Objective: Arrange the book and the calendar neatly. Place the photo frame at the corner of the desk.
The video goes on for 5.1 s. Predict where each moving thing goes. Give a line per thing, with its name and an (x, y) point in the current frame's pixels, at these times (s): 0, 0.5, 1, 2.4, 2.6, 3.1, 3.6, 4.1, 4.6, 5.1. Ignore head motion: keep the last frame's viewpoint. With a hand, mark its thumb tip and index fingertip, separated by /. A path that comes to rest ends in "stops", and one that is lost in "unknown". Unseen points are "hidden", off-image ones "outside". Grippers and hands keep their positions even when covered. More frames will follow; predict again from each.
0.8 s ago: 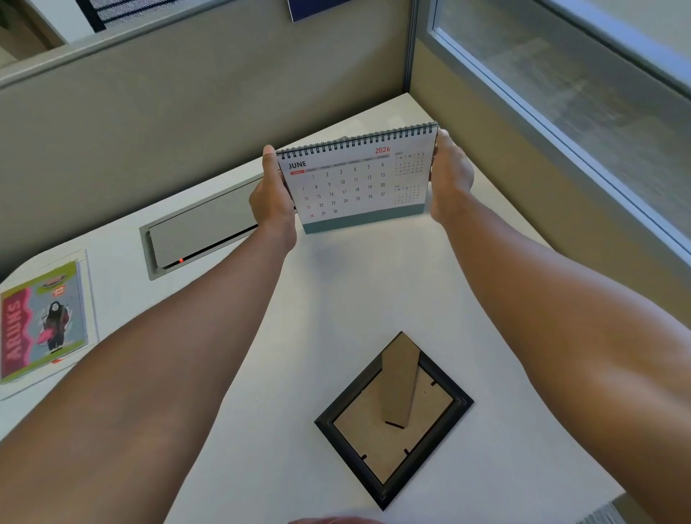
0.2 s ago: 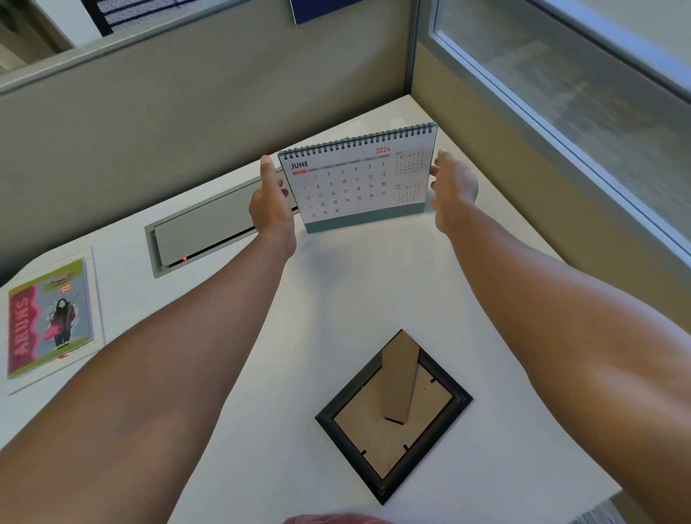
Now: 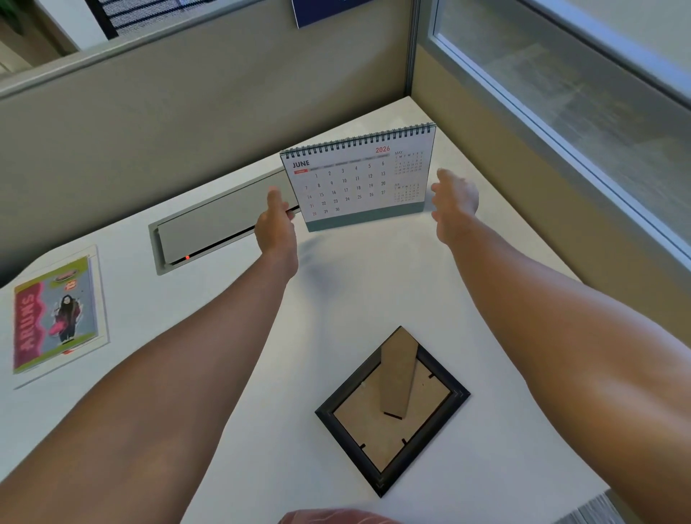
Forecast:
dark wooden photo frame: (393, 411) (393, 411) (393, 411) (391, 381) (395, 340) (447, 255) (493, 234) (486, 218) (479, 194) (483, 187)
left hand: (276, 186)/(296, 205) (338, 289)/(336, 297) (350, 365)/(341, 343) (340, 356)/(343, 373) (341, 324)/(341, 341) (402, 225)/(399, 272) (478, 222)/(456, 249) (481, 213)/(472, 217) (458, 194)/(454, 183) (459, 182)/(458, 171)
right hand: (439, 174)/(438, 182) (420, 252)/(421, 258) (416, 313)/(419, 324) (450, 380)/(452, 350) (454, 363)/(443, 322) (488, 264)/(489, 253) (510, 244)/(506, 233) (507, 227)/(508, 212) (505, 202)/(509, 186) (502, 203)/(506, 182)

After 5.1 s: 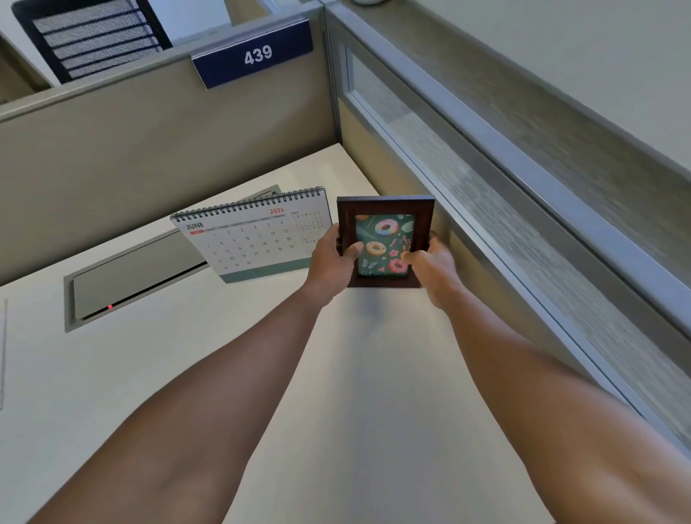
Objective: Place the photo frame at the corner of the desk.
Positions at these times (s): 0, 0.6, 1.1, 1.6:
dark wooden photo frame: (384, 243) (385, 244) (386, 229) (383, 223)
left hand: (359, 240)/(358, 229) (356, 284)/(347, 281) (355, 271)/(344, 267) (354, 269)/(342, 264)
right hand: (403, 259)/(409, 237) (403, 262)/(413, 249) (405, 261)/(419, 257) (406, 256)/(420, 246)

